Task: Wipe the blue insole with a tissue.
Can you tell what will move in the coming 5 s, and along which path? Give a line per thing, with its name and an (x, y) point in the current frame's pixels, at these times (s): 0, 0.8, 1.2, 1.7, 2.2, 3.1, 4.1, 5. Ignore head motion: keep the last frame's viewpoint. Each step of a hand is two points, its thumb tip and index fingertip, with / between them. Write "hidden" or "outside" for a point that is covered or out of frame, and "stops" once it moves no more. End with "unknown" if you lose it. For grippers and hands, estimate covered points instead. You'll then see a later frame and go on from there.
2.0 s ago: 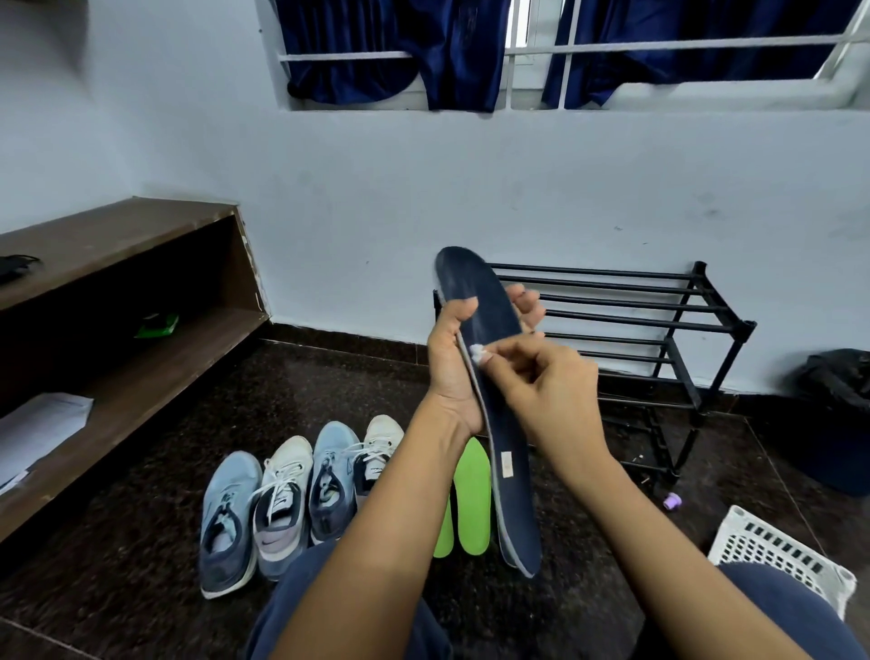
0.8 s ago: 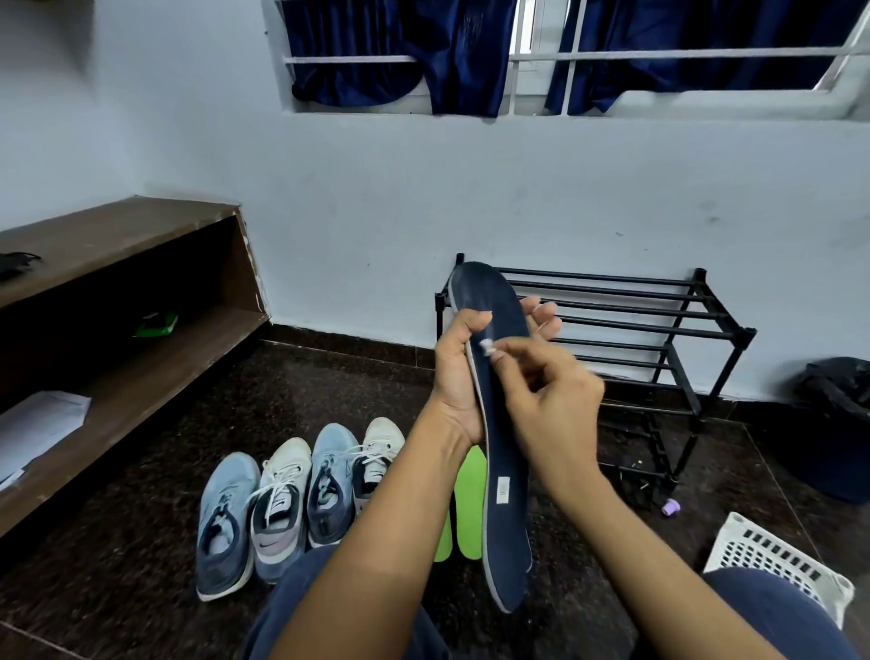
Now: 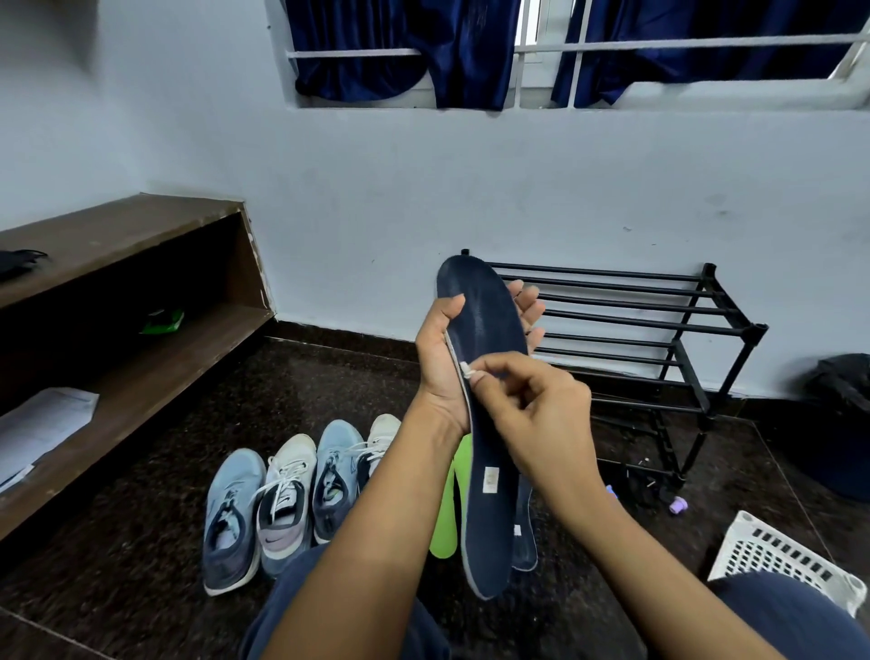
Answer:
navy blue insole: (487, 422) (514, 430) (509, 425) (515, 431) (515, 434) (513, 445) (496, 436) (482, 449)
small wad of white tissue: (466, 370) (506, 334) (496, 345) (510, 341) (516, 332) (516, 356) (483, 375) (458, 386)
left hand: (473, 298)/(524, 295) (502, 317)/(547, 308) (491, 299)/(536, 307) (510, 296)/(547, 310) (505, 305)/(547, 321) (496, 308)/(538, 322) (458, 289)/(512, 298) (461, 288)/(513, 291)
right hand: (475, 374)/(469, 370) (522, 342)/(511, 333) (505, 345)/(500, 341) (513, 339)/(517, 348) (520, 333)/(525, 335) (520, 353)/(523, 357) (483, 374)/(492, 390) (459, 384)/(464, 396)

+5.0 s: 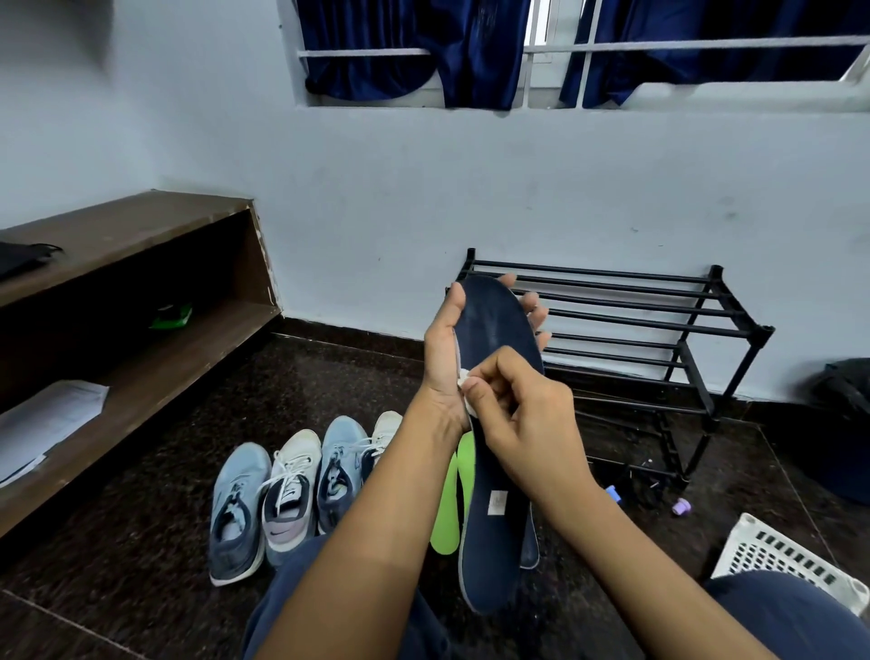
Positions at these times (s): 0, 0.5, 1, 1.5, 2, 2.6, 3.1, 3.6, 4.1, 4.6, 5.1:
navy blue insole: (487, 444) (488, 444) (484, 449) (489, 454) (492, 461) (481, 455) (483, 458) (487, 462) (493, 466) (507, 479) (514, 481)
small wad of white tissue: (465, 381) (470, 384) (470, 383) (474, 373) (476, 372) (466, 390) (470, 391) (476, 386) (483, 372) (501, 361) (506, 356)
left hand: (468, 285)/(520, 289) (463, 286)/(510, 287) (468, 285)/(511, 296) (473, 290)/(518, 306) (475, 294)/(518, 311) (461, 290)/(493, 303) (460, 293)/(493, 307) (470, 294)/(502, 312) (480, 297)/(507, 317) (494, 307)/(518, 328) (501, 311)/(525, 331)
right hand: (465, 379)/(471, 391) (473, 380)/(477, 392) (472, 379)/(474, 391) (479, 369)/(475, 375) (482, 371)/(475, 372) (470, 387)/(466, 392) (472, 385)/(473, 395) (478, 382)/(481, 392) (486, 371)/(490, 382) (504, 362)/(507, 371) (511, 362)/(510, 367)

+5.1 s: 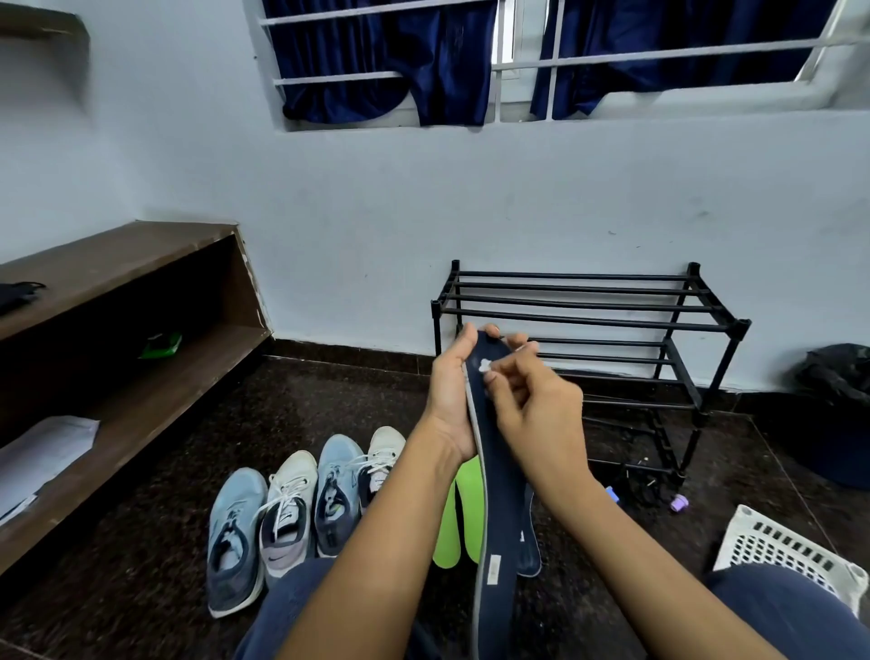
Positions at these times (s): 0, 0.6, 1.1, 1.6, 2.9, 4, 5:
navy blue insole: (500, 490) (497, 492) (512, 495) (513, 495) (505, 487) (522, 508) (502, 498)
small wad of white tissue: (485, 366) (479, 372) (496, 357) (505, 359) (489, 390) (499, 355) (465, 389)
left hand: (478, 322)/(502, 341) (471, 322)/(497, 342) (482, 325)/(509, 347) (476, 323)/(502, 346) (460, 314)/(485, 332) (490, 325)/(531, 345) (459, 326)/(492, 347)
right hand: (491, 372)/(490, 377) (486, 378)/(485, 383) (506, 363)/(504, 362) (513, 363)/(513, 358) (490, 383)/(496, 394) (508, 357)/(505, 355) (470, 390)/(464, 389)

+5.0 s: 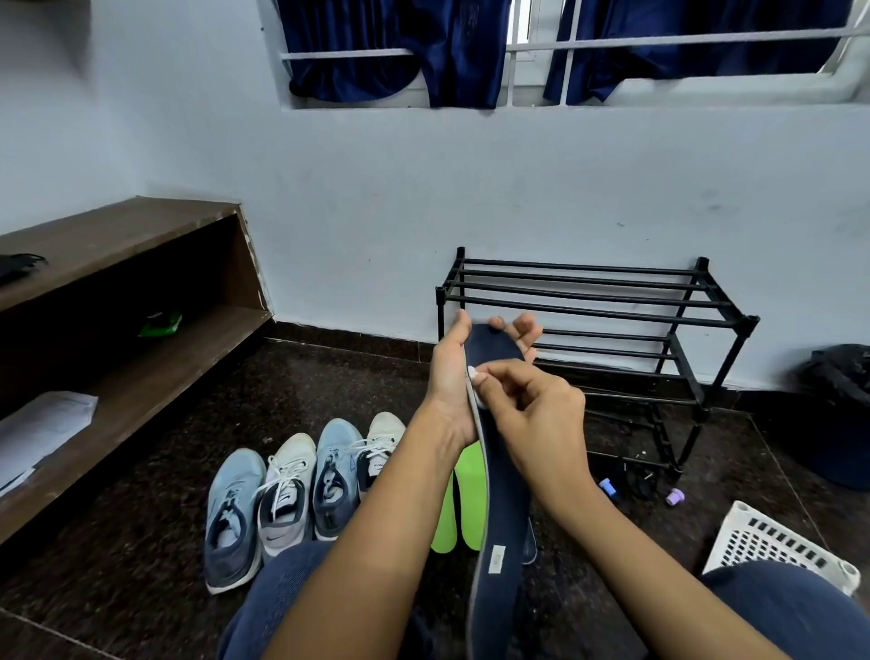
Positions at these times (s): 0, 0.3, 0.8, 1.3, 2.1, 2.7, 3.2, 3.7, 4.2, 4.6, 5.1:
navy blue insole: (506, 484) (520, 491) (521, 493) (518, 489) (508, 485) (517, 487) (523, 494) (521, 492) (509, 482) (527, 493) (510, 474)
small wad of white tissue: (473, 374) (496, 344) (487, 347) (478, 358) (471, 365) (471, 360) (492, 337) (487, 346) (470, 374) (495, 332) (467, 399)
left hand: (467, 311)/(501, 333) (490, 316)/(534, 333) (477, 315)/(536, 333) (467, 314)/(505, 337) (462, 311)/(493, 331) (468, 315)/(507, 331) (478, 325)/(552, 336) (480, 321)/(546, 337) (458, 319)/(522, 328) (484, 334)/(542, 336) (444, 304)/(475, 331)
right hand: (478, 375)/(472, 374) (505, 348)/(499, 343) (493, 346)/(486, 343) (481, 361)/(477, 360) (472, 365)/(471, 366) (474, 363)/(470, 360) (499, 337)/(495, 336) (490, 347)/(491, 348) (470, 372)/(472, 376) (505, 335)/(508, 345) (466, 390)/(468, 400)

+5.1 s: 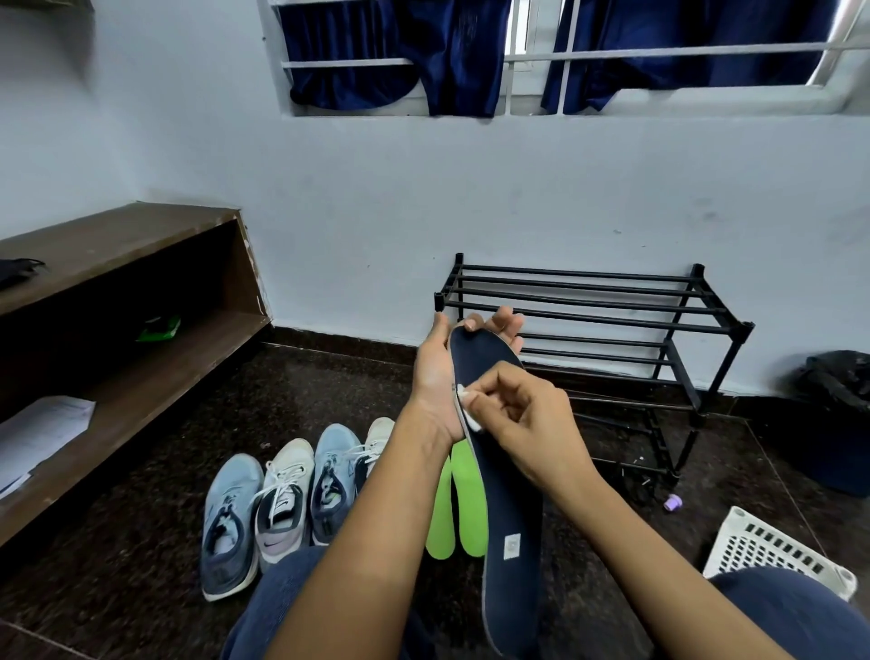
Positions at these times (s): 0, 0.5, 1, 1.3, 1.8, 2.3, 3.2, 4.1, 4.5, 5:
navy blue insole: (508, 479) (538, 499) (524, 492) (523, 500) (541, 501) (536, 475) (579, 494) (573, 531) stops
navy blue insole: hidden (507, 516) (507, 516) (507, 516) (507, 516) (507, 516) (507, 516) (507, 516) (509, 514) (512, 459)
small wad of white tissue: (466, 404) (501, 351) (479, 378) (486, 360) (517, 369) (589, 414) (591, 472) (558, 509) (510, 532) (513, 469)
left hand: (443, 311)/(474, 337) (494, 337)/(543, 354) (479, 318)/(516, 337) (470, 325)/(537, 339) (491, 341)/(532, 344) (484, 328)/(522, 328) (506, 437)/(512, 448) (491, 505)/(498, 510) (486, 504)/(493, 508) (476, 445)/(484, 447)
right hand: (465, 395)/(467, 405) (510, 351)/(513, 356) (482, 377)/(485, 383) (495, 360)/(498, 362) (528, 358)/(531, 339) (585, 401)/(588, 417) (591, 471)/(590, 475) (557, 505)/(558, 514) (516, 534)/(515, 536) (524, 472)/(519, 478)

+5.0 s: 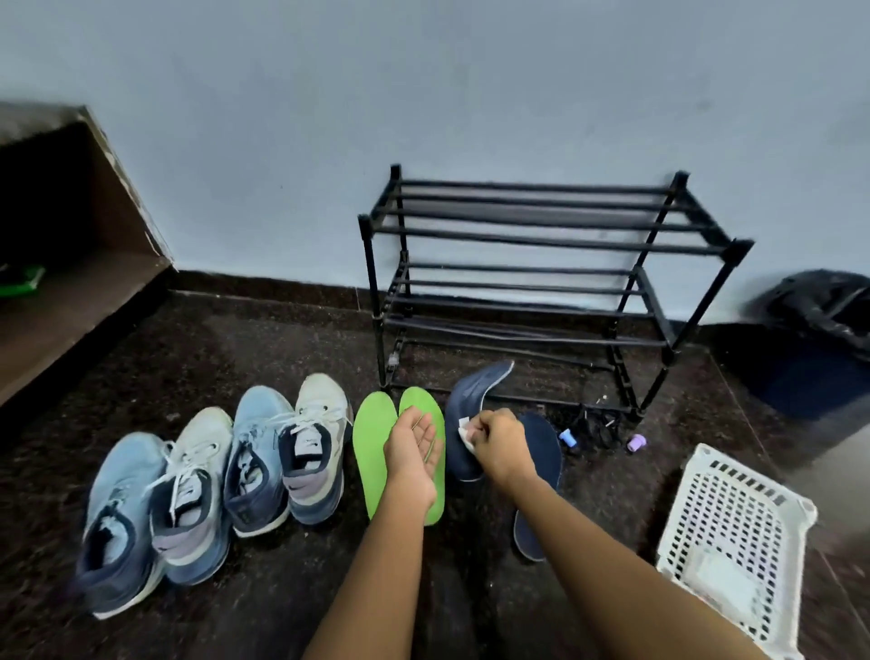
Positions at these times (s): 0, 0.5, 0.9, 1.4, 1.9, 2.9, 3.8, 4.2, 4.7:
navy blue insole: (466, 412) (472, 247) (439, 207) (440, 227) (431, 224) (418, 248) (413, 242) (421, 248) (436, 254)
small wad of white tissue: (466, 431) (480, 285) (456, 270) (482, 293) (457, 307) (440, 312) (431, 318) (441, 314) (458, 297)
left hand: (418, 410)/(429, 411) (379, 266)/(399, 276) (372, 216)/(480, 239) (398, 180)/(520, 200) (408, 162)/(495, 194) (407, 170)/(468, 219) (390, 184)/(485, 200) (401, 198)/(492, 210) (416, 199)/(517, 213)
right hand: (480, 434)/(473, 442) (488, 280)/(485, 292) (465, 258)/(456, 261) (498, 297)/(500, 286) (483, 306)/(461, 292) (440, 308)/(449, 305) (426, 312)/(446, 335) (434, 309)/(461, 336) (457, 289)/(485, 318)

